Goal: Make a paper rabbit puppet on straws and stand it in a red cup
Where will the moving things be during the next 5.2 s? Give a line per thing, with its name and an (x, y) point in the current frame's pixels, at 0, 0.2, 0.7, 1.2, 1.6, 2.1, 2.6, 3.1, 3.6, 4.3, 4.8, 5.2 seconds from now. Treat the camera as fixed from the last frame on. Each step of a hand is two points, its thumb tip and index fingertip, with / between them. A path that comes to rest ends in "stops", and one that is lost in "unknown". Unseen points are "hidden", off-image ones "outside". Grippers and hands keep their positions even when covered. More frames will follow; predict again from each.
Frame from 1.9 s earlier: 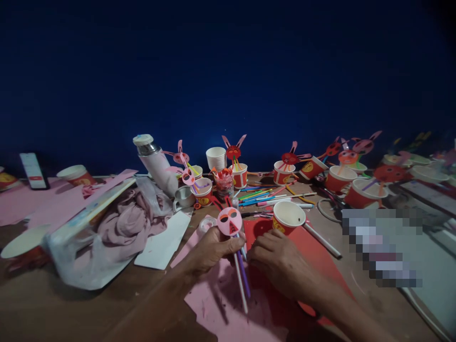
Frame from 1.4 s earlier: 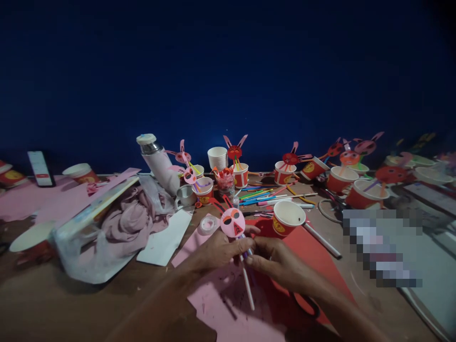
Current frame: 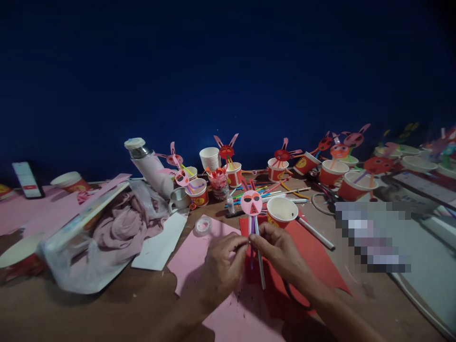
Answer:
pink paper rabbit puppet on straws: (252, 210) (250, 214) (253, 210) (242, 214) (242, 216) (259, 216) (257, 186) (278, 184) (289, 188) stops
left hand: (247, 246)/(255, 247) (245, 248)/(255, 252) (251, 241)/(256, 240) (256, 229)/(252, 238) (258, 236)/(251, 244) (266, 245)/(262, 246) (276, 215)/(273, 216) (276, 204)/(273, 208) (276, 206)/(273, 211) (275, 207)/(273, 212) (276, 209)/(276, 214) (277, 209)/(276, 215)
right hand: (250, 234)/(259, 245) (253, 239)/(263, 250) (260, 237)/(260, 249) (258, 244)/(255, 246) (265, 252)/(254, 248) (268, 245)/(271, 248) (300, 217)/(299, 189) (288, 221)/(286, 191) (288, 222)/(290, 191) stops

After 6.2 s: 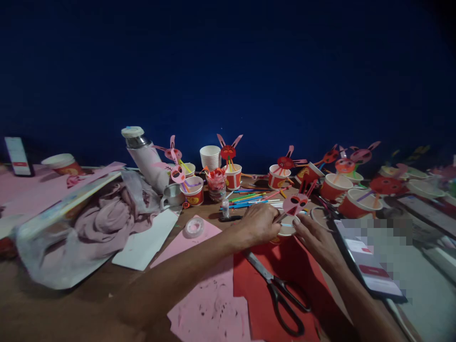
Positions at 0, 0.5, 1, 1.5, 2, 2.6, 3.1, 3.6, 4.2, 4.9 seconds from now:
pink paper rabbit puppet on straws: (295, 204) (309, 212) (305, 211) (310, 212) (301, 208) (313, 211) (324, 219) (305, 211) (291, 203) (314, 210)
red paper cup: (285, 228) (295, 233) (295, 236) (299, 237) (295, 234) (300, 237) (305, 239) (295, 235) (293, 235) (298, 236)
left hand: (276, 224)/(277, 229) (283, 231)/(286, 235) (283, 232)/(284, 235) (286, 234)/(286, 238) (284, 229)/(283, 233) (291, 232)/(291, 233) (293, 238)/(301, 238) (286, 231)/(287, 234) (288, 228)/(291, 221) (298, 233)/(303, 229)
right hand: (294, 220)/(288, 213) (301, 227)/(307, 235) (301, 229)/(301, 238) (304, 233)/(308, 239) (307, 234)/(302, 222) (312, 237)/(298, 229) (315, 241)/(303, 238) (303, 233)/(292, 225) (302, 227)/(289, 218) (297, 225)/(289, 216)

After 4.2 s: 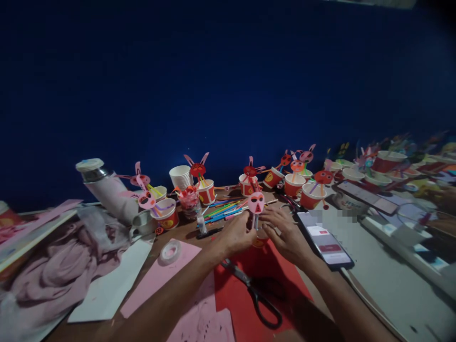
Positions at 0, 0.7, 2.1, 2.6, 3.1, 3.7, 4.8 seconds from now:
pink paper rabbit puppet on straws: (256, 206) (273, 208) (289, 207) (288, 206) (281, 205) (276, 206) (273, 206)
red paper cup: (259, 234) (263, 234) (261, 231) (261, 229) (258, 226) (256, 225) (255, 223)
left hand: (256, 229)/(259, 222) (263, 231)/(268, 226) (260, 230)/(262, 216) (257, 225)/(261, 225) (247, 226)/(260, 225) (246, 221)/(256, 222) (249, 217)/(256, 216)
right hand: (266, 225)/(255, 220) (261, 224)/(256, 218) (271, 217)/(268, 218) (270, 217)/(268, 217) (268, 217)/(265, 219) (261, 216)/(256, 218) (259, 212)/(257, 215)

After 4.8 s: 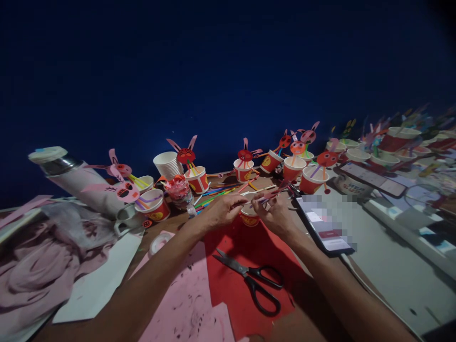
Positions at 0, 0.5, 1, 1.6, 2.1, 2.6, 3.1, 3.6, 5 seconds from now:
pink paper rabbit puppet on straws: (270, 193) (267, 200) (266, 202) (264, 200) (260, 197) (251, 200) (252, 197) (241, 201) (234, 194)
left hand: (243, 206)/(251, 205) (243, 207)/(251, 205) (241, 207)/(244, 208) (241, 206)/(247, 211) (236, 207)/(249, 204) (230, 210)/(236, 201) (239, 219)/(246, 218) (229, 224)/(239, 214) (240, 198)/(241, 207)
right hand: (254, 200)/(252, 204) (256, 200)/(250, 203) (256, 201)/(251, 201) (255, 200)/(249, 200) (251, 201)/(244, 201) (248, 204)/(239, 202) (248, 206)/(242, 203) (249, 203)/(245, 203) (256, 212)/(244, 203)

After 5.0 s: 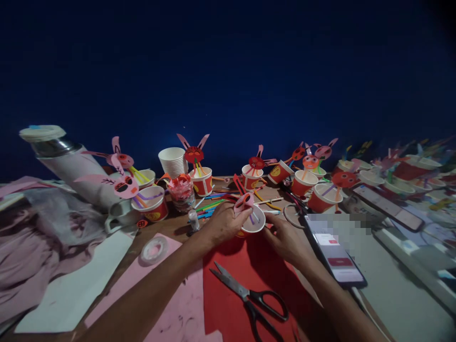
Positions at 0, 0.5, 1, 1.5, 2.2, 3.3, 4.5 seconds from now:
pink paper rabbit puppet on straws: (244, 204) (228, 205) (226, 212) (228, 205) (230, 215) (234, 219) (245, 230)
red paper cup: (252, 222) (238, 227) (236, 231) (233, 234) (232, 245) (231, 250) (236, 256)
left hand: (251, 210)/(250, 220) (237, 211)/(235, 222) (235, 220)/(240, 221) (212, 231)/(220, 223) (209, 248)/(219, 240) (208, 256)/(227, 236) (209, 264)/(225, 257)
right hand: (265, 227)/(253, 215) (259, 233)/(246, 225) (259, 234)/(247, 234) (253, 234)/(249, 239) (255, 246)/(249, 246) (258, 252)/(249, 248) (244, 274)/(250, 264)

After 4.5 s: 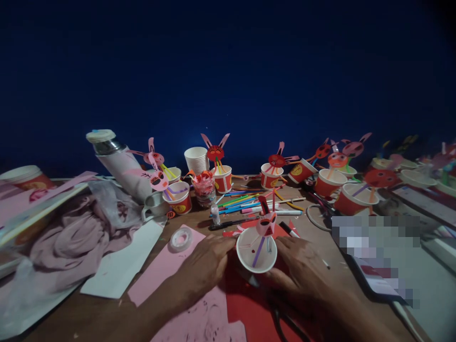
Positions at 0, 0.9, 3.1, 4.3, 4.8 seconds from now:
pink paper rabbit puppet on straws: (266, 227) (261, 214) (253, 221) stops
red paper cup: (256, 252) (254, 246) stops
left hand: (231, 256)/(246, 252) (231, 255)/(249, 231) (237, 249)/(250, 242) (247, 244)/(253, 240) (247, 242)/(251, 240)
right hand: (265, 269)/(271, 261) (267, 250)/(265, 248) (277, 245)/(269, 249) (273, 247)/(275, 256) (272, 243)/(271, 251)

